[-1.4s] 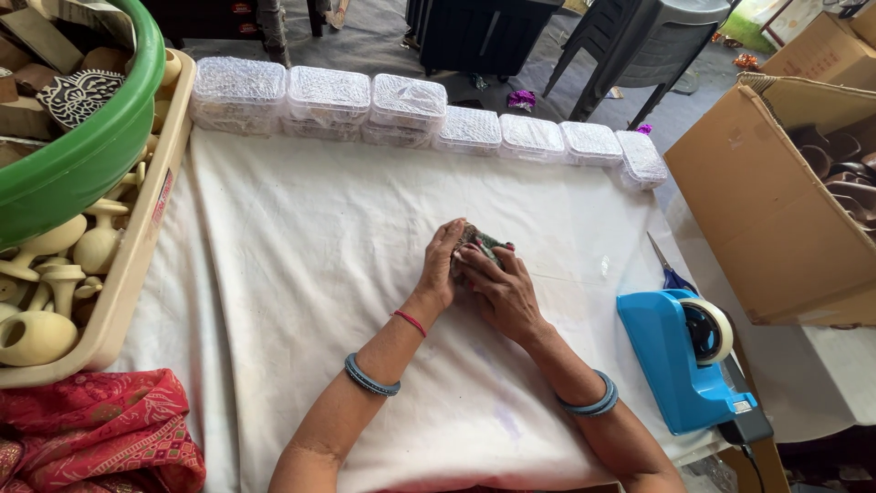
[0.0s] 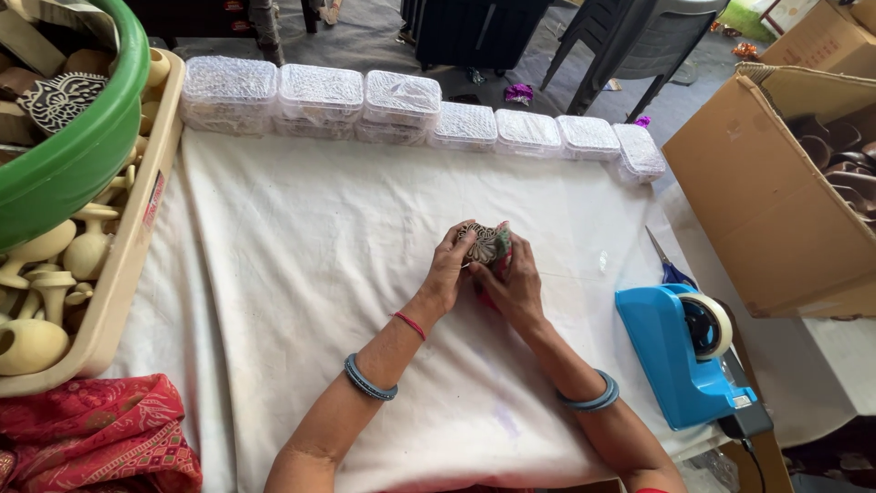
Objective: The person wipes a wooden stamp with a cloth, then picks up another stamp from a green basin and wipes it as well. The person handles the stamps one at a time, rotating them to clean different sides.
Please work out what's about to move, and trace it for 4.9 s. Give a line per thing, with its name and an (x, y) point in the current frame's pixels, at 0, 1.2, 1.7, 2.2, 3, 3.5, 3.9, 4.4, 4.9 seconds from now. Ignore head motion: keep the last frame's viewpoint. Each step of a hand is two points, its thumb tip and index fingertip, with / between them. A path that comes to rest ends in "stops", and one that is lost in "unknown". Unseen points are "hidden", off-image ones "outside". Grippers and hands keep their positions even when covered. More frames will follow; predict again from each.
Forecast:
oval wooden stamp with fan-like floral carving: (479, 244) (500, 238) (485, 236) (474, 227) (474, 238) (473, 227) (474, 232) (475, 238) (468, 224)
red and green wiping cloth: (498, 256) (505, 270) (499, 268) (474, 267) (487, 267) (481, 263) (482, 264) (487, 266) (471, 261)
left hand: (467, 230)/(474, 223) (495, 249)/(481, 241) (493, 250)/(475, 220) (470, 235)/(460, 217) (481, 250)/(470, 220) (472, 240)/(461, 215) (474, 244)/(467, 218) (478, 251)/(474, 223) (462, 234)/(454, 214)
right hand: (472, 266)/(504, 232) (488, 259)/(515, 236) (484, 264)/(504, 258) (469, 280)/(483, 271) (499, 269)/(493, 228) (498, 270)/(484, 236) (501, 270)/(487, 234) (506, 268)/(493, 229) (490, 275)/(477, 239)

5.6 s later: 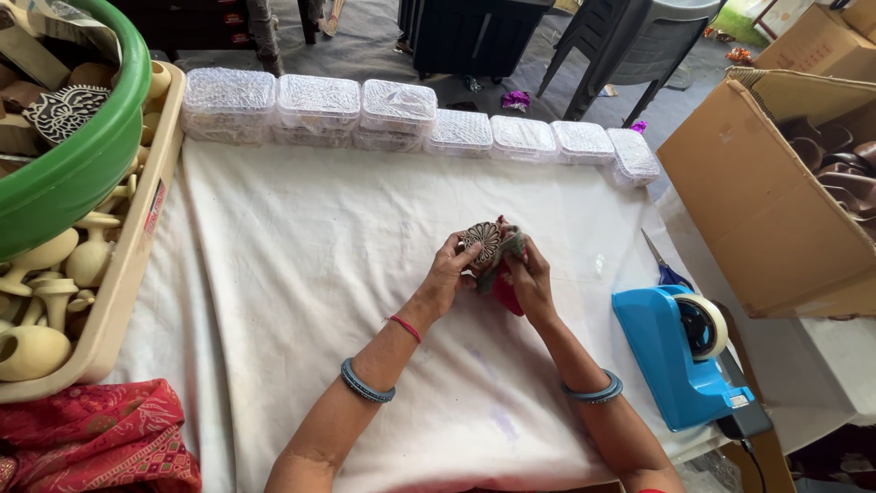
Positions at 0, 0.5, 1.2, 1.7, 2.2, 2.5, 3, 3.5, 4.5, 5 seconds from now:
oval wooden stamp with fan-like floral carving: (480, 245) (462, 235) (462, 246) (459, 244) (469, 253) (459, 244) (462, 255) (472, 261) (493, 243) (484, 244)
red and green wiping cloth: (506, 271) (474, 261) (500, 275) (474, 254) (477, 270) (473, 256) (499, 277) (489, 280) (496, 291) (498, 291)
left hand: (479, 242)/(480, 234) (449, 225)/(461, 229) (445, 220)/(471, 238) (444, 224)/(473, 236) (462, 231)/(486, 246) (446, 224)/(470, 237) (441, 219)/(473, 244) (473, 238)/(482, 250) (499, 257)/(488, 235) (495, 261)/(482, 243)
right hand: (505, 256)/(504, 229) (475, 290)/(454, 262) (513, 270)/(508, 241) (478, 282)/(467, 251) (496, 272)/(481, 245) (474, 285)/(459, 267) (514, 269)/(502, 242) (468, 284)/(482, 237) (488, 265)/(503, 264) (494, 266)/(501, 256)

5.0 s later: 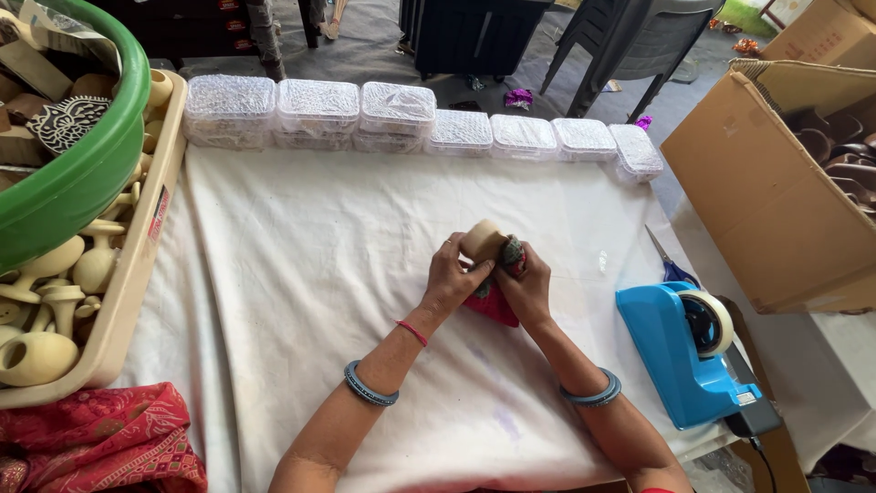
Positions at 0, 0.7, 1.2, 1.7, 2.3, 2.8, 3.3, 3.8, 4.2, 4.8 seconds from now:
oval wooden stamp with fan-like floral carving: (482, 241) (470, 241) (461, 253) (477, 246) (492, 254) (495, 251) (458, 238) (475, 247) stops
red and green wiping cloth: (497, 288) (487, 301) (481, 258) (494, 279) (502, 291) (503, 288) (486, 278) (505, 260) (491, 262) (491, 264)
left hand: (493, 258)/(480, 240) (476, 250)/(470, 229) (463, 262)/(464, 245) (481, 261)/(479, 236) (472, 267)/(479, 233) (486, 259)/(492, 247) (460, 240)/(450, 226) (460, 236)/(471, 227) (467, 238)/(473, 227) (471, 240)/(479, 231)
right hand: (493, 263)/(500, 253) (481, 288)/(478, 274) (485, 282)/(464, 254) (507, 268)/(498, 229) (497, 270)/(500, 237) (509, 262)/(510, 233) (485, 306)/(480, 252) (506, 257)/(514, 223) (501, 275)/(485, 242) (501, 271)/(490, 241)

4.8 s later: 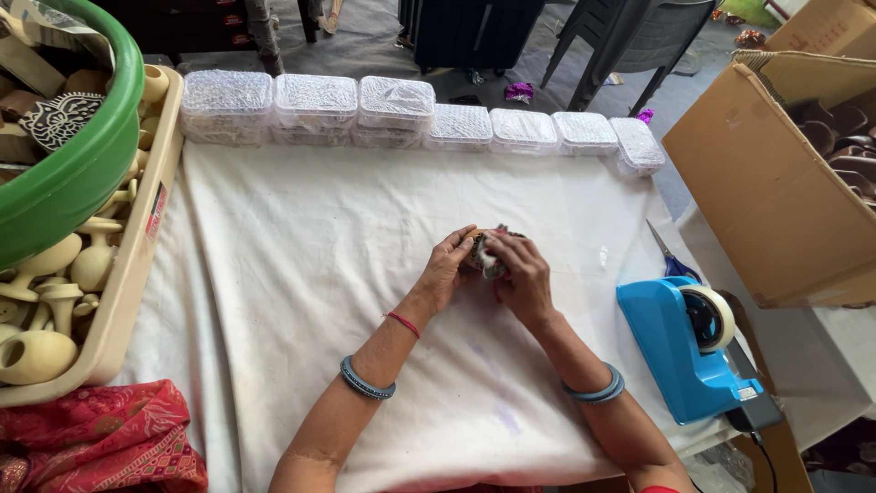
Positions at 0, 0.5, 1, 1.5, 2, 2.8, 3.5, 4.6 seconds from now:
oval wooden stamp with fan-like floral carving: (475, 249) (477, 242) (476, 242) (474, 250) (476, 239) (487, 238) stops
red and green wiping cloth: (490, 260) (478, 268) (492, 263) (492, 263) (492, 271) (514, 258) (512, 267) (598, 273)
left hand: (470, 236)/(478, 227) (463, 234)/(472, 225) (462, 233)/(472, 226) (473, 238)/(481, 230) (458, 226)/(468, 221) (479, 237)/(489, 243) (483, 236)/(490, 225) (485, 249)/(477, 239)
right hand: (500, 267)/(488, 237) (484, 278)/(469, 251) (495, 267)/(485, 245) (496, 270)/(486, 241) (494, 284)/(481, 263) (515, 242)/(522, 221) (519, 248)/(517, 230) (489, 268)/(522, 218)

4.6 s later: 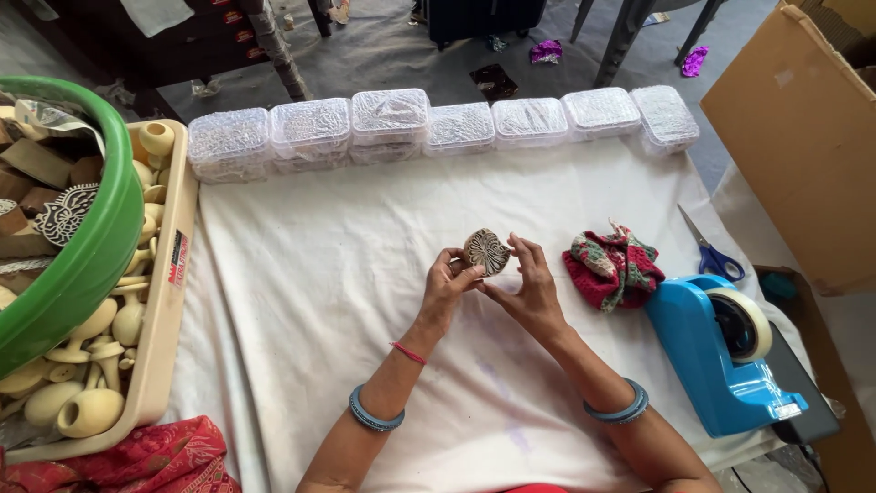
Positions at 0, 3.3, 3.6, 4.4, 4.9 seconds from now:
oval wooden stamp with fan-like floral carving: (485, 252) (509, 248) (498, 263) stops
right hand: (481, 287)/(512, 232) (510, 269)/(532, 233) (497, 280)/(512, 242) (497, 280)/(523, 237) (511, 276)/(530, 234)

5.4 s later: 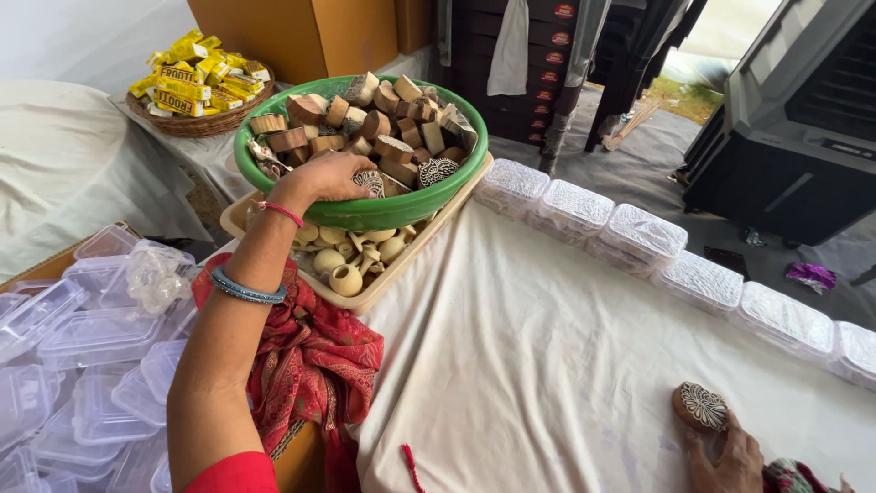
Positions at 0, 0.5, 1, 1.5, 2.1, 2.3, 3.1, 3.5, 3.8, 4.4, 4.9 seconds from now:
red and green wiping cloth: (797, 479) (797, 479) (797, 479) (797, 479) (797, 479) (797, 479) (797, 479) (797, 479) (806, 468) (705, 375) (662, 359)
small round wooden stamp with star-like carving: hidden hidden hidden hidden hidden hidden (442, 97) (634, 327) (636, 357) (644, 368) (643, 371)
large wooden stamp with white flower carving: (368, 182) (363, 158) (358, 174) stops
left hand: (372, 198)/(372, 166) (359, 143)/(355, 134) (314, 132)/(305, 118) (295, 141)/(283, 126) (330, 129)/(309, 124) (341, 111)/(344, 88) (432, 92)/(432, 95) (638, 300)/(637, 321) (638, 327)/(646, 359) (646, 335)/(653, 366) (648, 344)/(651, 373)
right hand: (690, 437)/(733, 411) (691, 436)/(736, 410) (695, 440)/(740, 414) (698, 441)/(743, 415) (703, 441)/(748, 416) (706, 441)/(748, 412) (701, 431)/(741, 402) (706, 429)/(745, 400) (773, 452)/(807, 430) (700, 392)/(717, 366) (664, 385)/(668, 364)

